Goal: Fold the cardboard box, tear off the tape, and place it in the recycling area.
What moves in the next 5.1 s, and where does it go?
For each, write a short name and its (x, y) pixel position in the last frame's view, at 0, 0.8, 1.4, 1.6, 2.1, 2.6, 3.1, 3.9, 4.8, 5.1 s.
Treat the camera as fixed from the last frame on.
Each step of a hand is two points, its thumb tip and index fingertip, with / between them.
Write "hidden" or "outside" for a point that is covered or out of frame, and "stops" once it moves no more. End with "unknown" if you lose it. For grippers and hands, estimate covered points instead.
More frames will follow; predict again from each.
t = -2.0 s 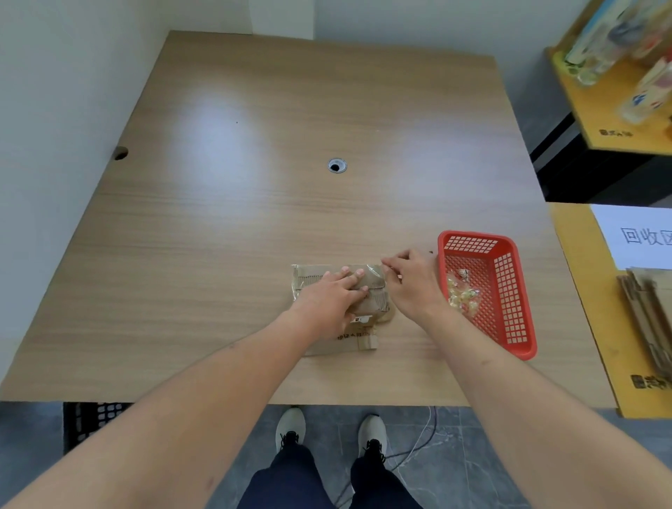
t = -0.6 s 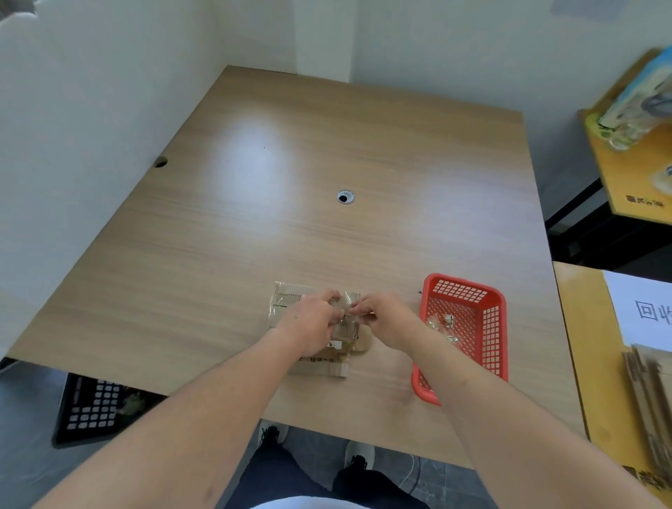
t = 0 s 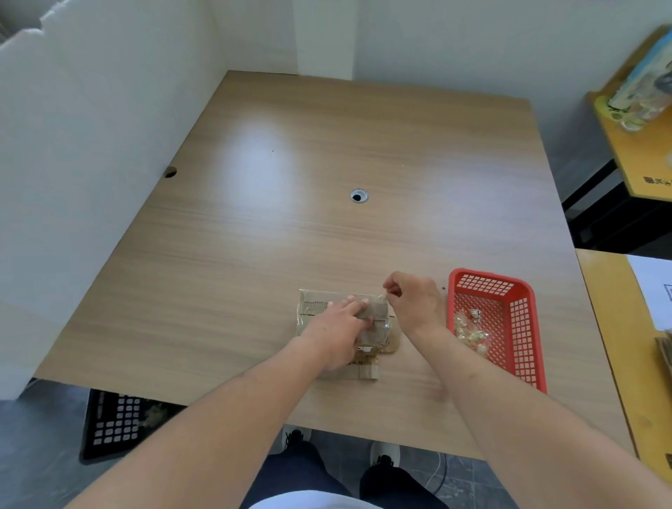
small brown cardboard box: (342, 330) (342, 332) (344, 336) (344, 338) (345, 338) (347, 338) (347, 336) (392, 321) (394, 313) (395, 312)
piece of clear tape: (385, 297) (382, 310) (388, 312) (392, 312) (389, 312) (389, 305) (397, 283) (477, 331) hidden hidden
left hand: (355, 337)/(370, 314) (352, 345)/(370, 322) (348, 353)/(371, 325) (343, 353)/(371, 326) (349, 353)/(371, 328) (349, 356)/(370, 329) (357, 350)/(374, 324) (411, 318)/(405, 291) (406, 323)/(414, 298) (407, 322)/(413, 295)
right hand: (394, 292)/(386, 286) (386, 315)/(375, 294) (391, 301)/(392, 302) (396, 302)/(396, 300) (389, 310)/(387, 297) (394, 307)/(391, 312) (395, 290)/(398, 285) (480, 331)/(478, 322) (414, 322)/(414, 318) (428, 331)/(422, 347)

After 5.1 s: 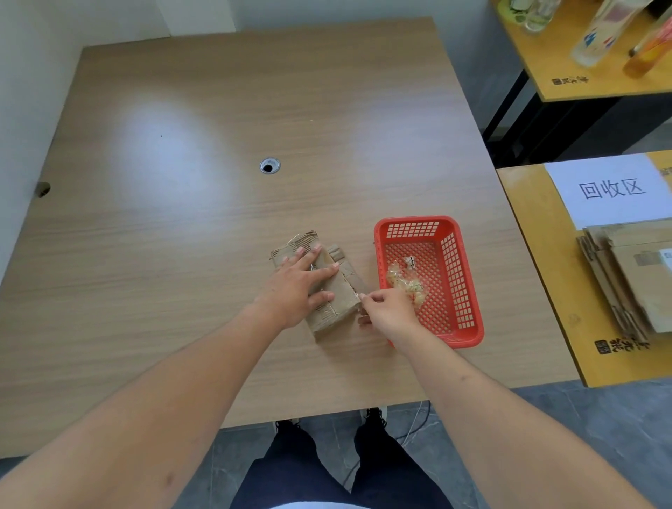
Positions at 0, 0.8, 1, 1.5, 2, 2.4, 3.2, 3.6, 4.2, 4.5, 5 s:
small brown cardboard box: (319, 284) (314, 282) (312, 281) (313, 281) (313, 277) (313, 277) (314, 278) (310, 280) (305, 283) (304, 286) (295, 293)
piece of clear tape: hidden hidden hidden hidden (353, 294) (358, 289) (351, 289) (347, 295) (337, 300) (336, 297) (329, 298)
left hand: (333, 292)/(336, 261) (327, 294)/(330, 262) (325, 293)/(330, 262) (326, 292)/(330, 262) (336, 281)/(333, 251) (337, 280)/(333, 250) (336, 281)/(332, 250) (340, 286)/(333, 250) (338, 292)/(328, 251) (337, 294)/(324, 253) (329, 301)/(313, 260)
right hand: (359, 294)/(356, 311) (358, 304)/(352, 299) (350, 304)/(350, 299) (354, 297)/(352, 300) (365, 289)/(363, 289) (360, 289)/(363, 290) (355, 287)/(358, 275) (349, 295)/(352, 290) (349, 301)/(347, 295) (339, 292)/(347, 301) (345, 300)/(334, 298)

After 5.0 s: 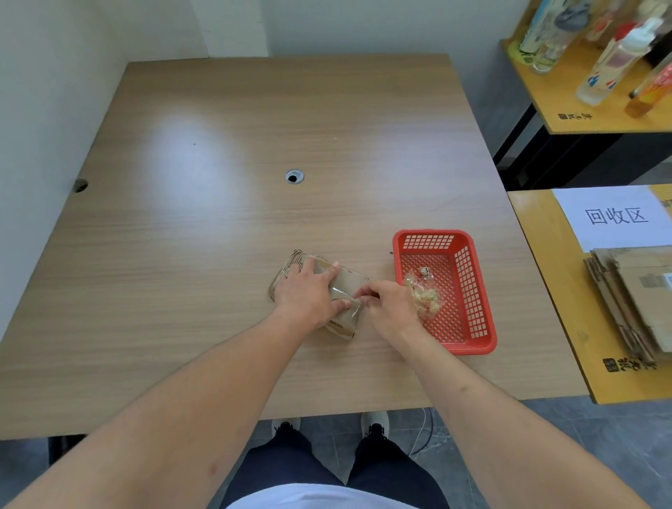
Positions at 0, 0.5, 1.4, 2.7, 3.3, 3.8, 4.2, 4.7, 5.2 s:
small brown cardboard box: (319, 292) (322, 295) (321, 297) (324, 270) (325, 273) (336, 275) (338, 276) (340, 278) (332, 279)
piece of clear tape: (352, 298) (361, 304) (358, 316) (365, 279) (401, 285) (420, 287) hidden hidden hidden
left hand: (352, 301)/(337, 262) (352, 300)/(334, 261) (353, 298)/(331, 262) (335, 274)/(349, 258) (340, 284)/(351, 265) (356, 293)/(359, 273) (370, 293)/(361, 274) (371, 297)/(362, 278) (321, 294)/(346, 262)
right hand: (367, 301)/(356, 299) (365, 303)/(369, 310) (358, 319)/(365, 314) (366, 279)/(370, 281) (405, 277)/(406, 272) (423, 284)/(420, 283) (379, 284)/(377, 280) (381, 287)/(379, 292) (352, 277)/(370, 256)

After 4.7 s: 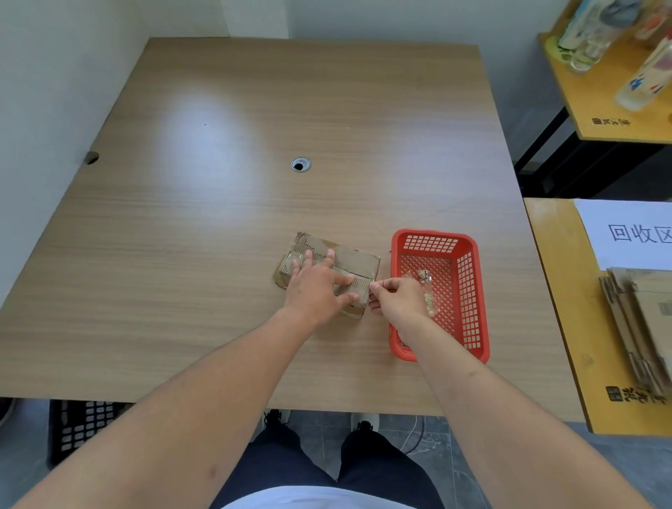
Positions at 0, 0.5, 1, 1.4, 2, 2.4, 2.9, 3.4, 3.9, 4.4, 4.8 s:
small brown cardboard box: (330, 273) (322, 273) (291, 270) (291, 269) (284, 273) (281, 277) (283, 272) (289, 266) (289, 265) (291, 262) (296, 260)
piece of clear tape: hidden hidden hidden hidden hidden hidden hidden hidden hidden (314, 281) (305, 269)
left hand: (360, 296)/(353, 275) (309, 288)/(338, 257) (286, 277)/(292, 252) (289, 275)/(292, 254) (282, 297)/(289, 255) (288, 297)/(284, 253) (298, 293)/(285, 250) (308, 285)/(287, 245) (308, 282)/(289, 244) (308, 281)/(291, 241) (308, 279)/(298, 240)
right hand: (372, 286)/(370, 292) (342, 273)/(364, 254) (326, 250)/(322, 237) (295, 313)/(294, 296) (288, 307)/(290, 309) (291, 310)/(299, 306) (301, 304)/(308, 301) (315, 287)/(320, 288) (316, 295)/(323, 290) (324, 284)/(319, 278) (316, 281)/(311, 274)

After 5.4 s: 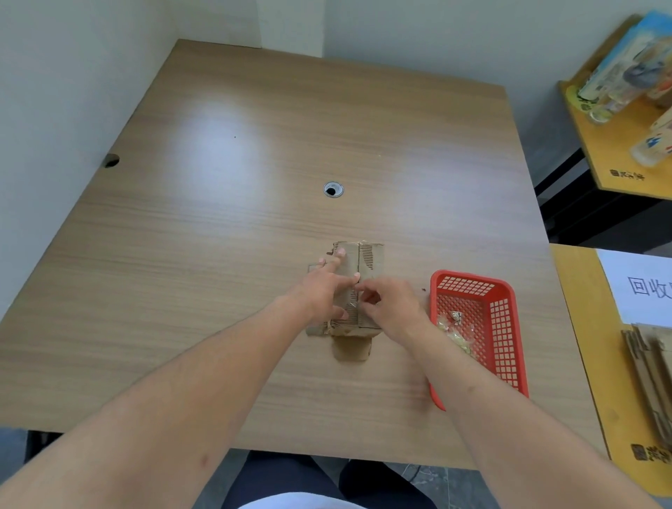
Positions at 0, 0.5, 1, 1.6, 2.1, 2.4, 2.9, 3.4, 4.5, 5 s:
small brown cardboard box: (351, 294) (352, 293) (349, 302) (349, 304) (346, 309) (348, 311) (352, 312) (348, 316) stops
piece of clear tape: (358, 297) (353, 300) (350, 291) (346, 301) (355, 298) (360, 295) (363, 294) (371, 289) stops
left hand: (344, 313)/(357, 271) (364, 318)/(340, 263) (343, 328)/(343, 270) (349, 328)/(338, 274) (347, 333)/(338, 277) (347, 333)/(345, 281) (349, 333)/(348, 286) stops
right hand: (361, 304)/(354, 293) (359, 303)/(368, 305) (357, 291)/(356, 292) (351, 306)/(350, 288) (360, 296)/(362, 294) (371, 294)/(364, 292) (368, 310)/(367, 312) (383, 292)/(384, 296) (374, 296)/(371, 296) (375, 283)/(377, 287)

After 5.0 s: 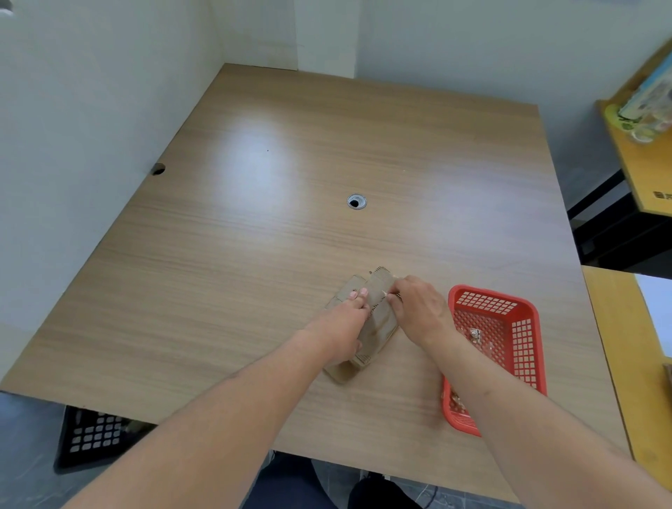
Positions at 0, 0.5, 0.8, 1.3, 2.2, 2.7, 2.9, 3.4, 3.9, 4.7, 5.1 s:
small brown cardboard box: (361, 322) (362, 322) (362, 322) (362, 321) (369, 318) (368, 317) (370, 316) (370, 316) (350, 290) (352, 284) (352, 283)
piece of clear tape: (387, 294) (389, 289) (389, 288) (396, 284) (405, 279) (394, 279) (404, 275) (405, 278) (396, 289) (394, 292) (399, 303)
left hand: (358, 338)/(366, 294) (357, 338)/(366, 295) (357, 339)/(365, 297) (358, 338)/(367, 296) (383, 339)/(383, 294) (381, 340)/(382, 296) (381, 339)/(383, 296) (381, 338)/(383, 298) (360, 313)/(391, 277) (344, 304)/(387, 277) (342, 302)/(387, 275)
right hand: (390, 292)/(392, 296) (391, 300)/(390, 299) (393, 290)/(387, 276) (404, 279)/(408, 282) (397, 286)/(405, 276) (398, 277)/(394, 279) (411, 267)/(408, 278) (405, 278)/(409, 278) (396, 296)/(396, 289) (395, 297)/(395, 293) (396, 307)/(401, 303)

